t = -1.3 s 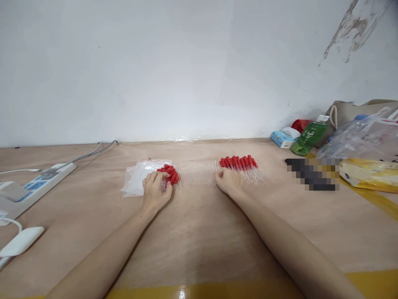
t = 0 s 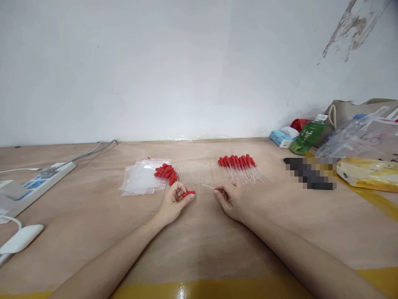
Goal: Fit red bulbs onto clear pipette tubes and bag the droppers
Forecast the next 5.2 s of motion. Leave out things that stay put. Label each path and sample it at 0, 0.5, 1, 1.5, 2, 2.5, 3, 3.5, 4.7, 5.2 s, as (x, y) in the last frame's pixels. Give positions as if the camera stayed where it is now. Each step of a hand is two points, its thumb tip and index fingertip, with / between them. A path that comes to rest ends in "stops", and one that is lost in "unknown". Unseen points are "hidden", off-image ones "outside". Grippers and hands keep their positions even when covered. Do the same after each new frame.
red rubber bulb: (189, 193) (193, 192) (192, 193) (192, 199) (191, 202) (200, 183) (216, 163) stops
clear pipette tube: (210, 188) (205, 192) (205, 193) (206, 198) (204, 201) (211, 191) hidden hidden hidden hidden
left hand: (194, 195)/(184, 195) (195, 193)/(193, 189) (197, 196)/(197, 194) (198, 202)/(200, 200) (199, 206)/(201, 202) (194, 196)/(192, 186) (172, 183)/(168, 183) (170, 182)/(167, 184) (194, 198)/(197, 193) (193, 197)/(196, 194)
right hand: (217, 192)/(215, 193) (212, 196)/(211, 197) (213, 197)/(211, 198) (214, 197)/(211, 200) (210, 201)/(207, 205) (214, 194)/(216, 198) (218, 167)/(222, 174) (214, 171)/(216, 176) (214, 198)/(208, 196) (212, 198)/(208, 197)

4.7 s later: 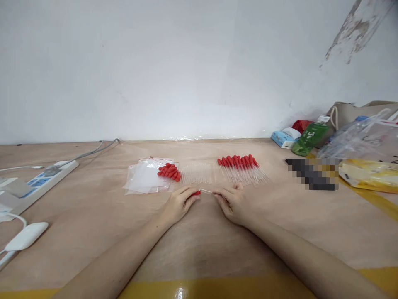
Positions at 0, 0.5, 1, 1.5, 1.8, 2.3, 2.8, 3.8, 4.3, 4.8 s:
red rubber bulb: (197, 193) (196, 193) (197, 198) (198, 197) (223, 165) (221, 163) hidden hidden hidden hidden
clear pipette tube: (207, 191) (206, 195) (207, 197) (208, 198) (228, 175) hidden hidden hidden hidden hidden
red rubber bulb: hidden hidden hidden hidden hidden hidden hidden (181, 179) (195, 194) (197, 191)
clear pipette tube: hidden hidden hidden hidden hidden hidden hidden (217, 165) (216, 189) (210, 193)
left hand: (199, 197)/(201, 192) (198, 197)/(200, 194) (201, 199)/(201, 199) (200, 199)/(201, 197) (198, 204)/(203, 190) (199, 210)/(205, 193) (178, 178)/(178, 177) (180, 179)/(183, 176) (197, 197)/(201, 192) (200, 192)/(202, 192)
right hand: (218, 197)/(212, 196) (217, 198)/(212, 197) (217, 196)/(212, 197) (213, 197)/(214, 201) (232, 174)/(230, 180) (226, 166)/(229, 171) (219, 172)/(222, 174) (220, 168)/(222, 171) (228, 190)/(221, 189) (220, 194)/(218, 195)

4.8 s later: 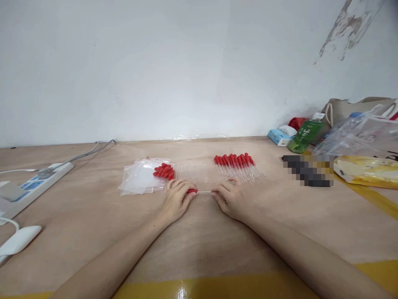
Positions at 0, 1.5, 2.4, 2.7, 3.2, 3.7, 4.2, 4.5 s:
red rubber bulb: (192, 191) (200, 189) hidden hidden hidden hidden hidden hidden
clear pipette tube: hidden hidden hidden hidden (207, 169) (220, 175) (219, 175) (216, 175)
left hand: (195, 192)/(197, 191) (192, 194)/(195, 188) (182, 185)/(178, 190) (169, 172)/(167, 166) (167, 172)/(168, 169) (165, 172)/(163, 172) (158, 171)/(158, 170) (180, 198)/(185, 194)
right hand: (215, 193)/(213, 194) (219, 193)/(219, 197) (208, 172)/(213, 176) (209, 172)/(213, 175) (209, 171)/(212, 174) (225, 180)/(227, 181) (225, 181)/(226, 182) (224, 183)/(219, 179)

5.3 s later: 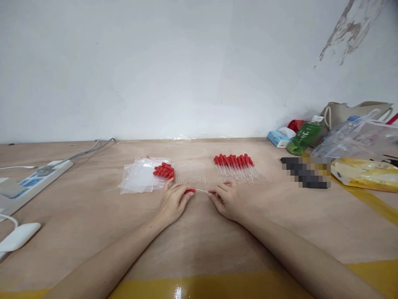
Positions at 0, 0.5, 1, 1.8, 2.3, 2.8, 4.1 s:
red rubber bulb: (190, 190) (192, 196) (192, 200) (211, 160) (213, 160) hidden hidden
clear pipette tube: (202, 191) (202, 196) (202, 200) hidden hidden hidden hidden
left hand: (192, 193)/(193, 192) (195, 198)/(196, 199) (197, 202)/(198, 202) (188, 196)/(180, 202) (185, 193)/(177, 200) (170, 168)/(172, 164) (197, 190)/(198, 188)
right hand: (212, 194)/(209, 194) (211, 196)/(209, 198) (209, 199)/(207, 202) (217, 166)/(218, 171) (207, 170)/(211, 174) (205, 171)/(207, 176) (213, 190)/(209, 189)

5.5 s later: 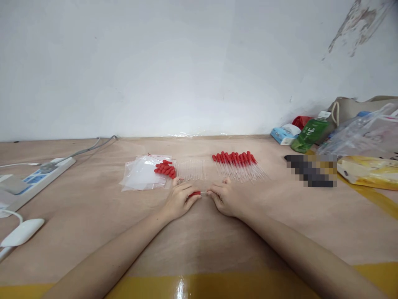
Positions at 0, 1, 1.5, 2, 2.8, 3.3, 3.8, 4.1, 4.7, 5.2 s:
red rubber bulb: hidden hidden hidden hidden hidden (166, 153) (193, 185) (192, 185) (196, 193) (195, 195)
clear pipette tube: hidden hidden hidden (215, 163) (222, 171) (221, 169) (207, 184) (205, 186) (205, 192) (205, 193)
pile of red bulbs: (165, 169) (166, 169) (175, 163) (179, 167) stops
left hand: (200, 194)/(201, 194) (169, 162)/(164, 155) (180, 160)/(179, 159) (177, 160)/(177, 156) (171, 158)/(171, 159) (169, 157)/(169, 154) (194, 186)/(196, 184) (195, 188)/(196, 186) (199, 195)/(201, 196) (200, 196)/(201, 197)
right hand: (210, 192)/(208, 196) (208, 165)/(211, 169) (213, 166)/(216, 171) (220, 168)/(222, 170) (227, 176)/(227, 178) (227, 177)/(222, 171) (215, 188)/(213, 188) (213, 190)/(212, 192) (213, 190)/(210, 193) (209, 193)/(211, 199)

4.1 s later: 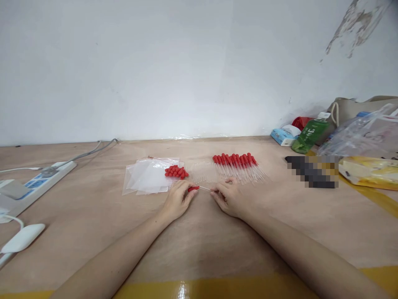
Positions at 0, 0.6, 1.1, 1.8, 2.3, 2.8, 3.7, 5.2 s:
red rubber bulb: (193, 188) (197, 196) (196, 198) (220, 155) stops
clear pipette tube: (206, 189) (207, 194) (206, 196) (224, 163) hidden hidden hidden hidden
clear pipette tube: hidden hidden hidden hidden hidden hidden (218, 176) (209, 198)
left hand: (196, 190)/(197, 189) (200, 198)/(202, 199) (201, 199)/(202, 200) (192, 190)/(193, 182) (182, 181)/(179, 178) (184, 177)/(179, 173) (177, 174)/(186, 172) (202, 199)/(205, 200)
right hand: (214, 193)/(213, 194) (214, 192)/(211, 196) (210, 195)/(212, 202) (226, 168)/(225, 172) (214, 170)/(219, 175) (215, 172)/(218, 177) (223, 184)/(225, 188) (217, 198)/(211, 201)

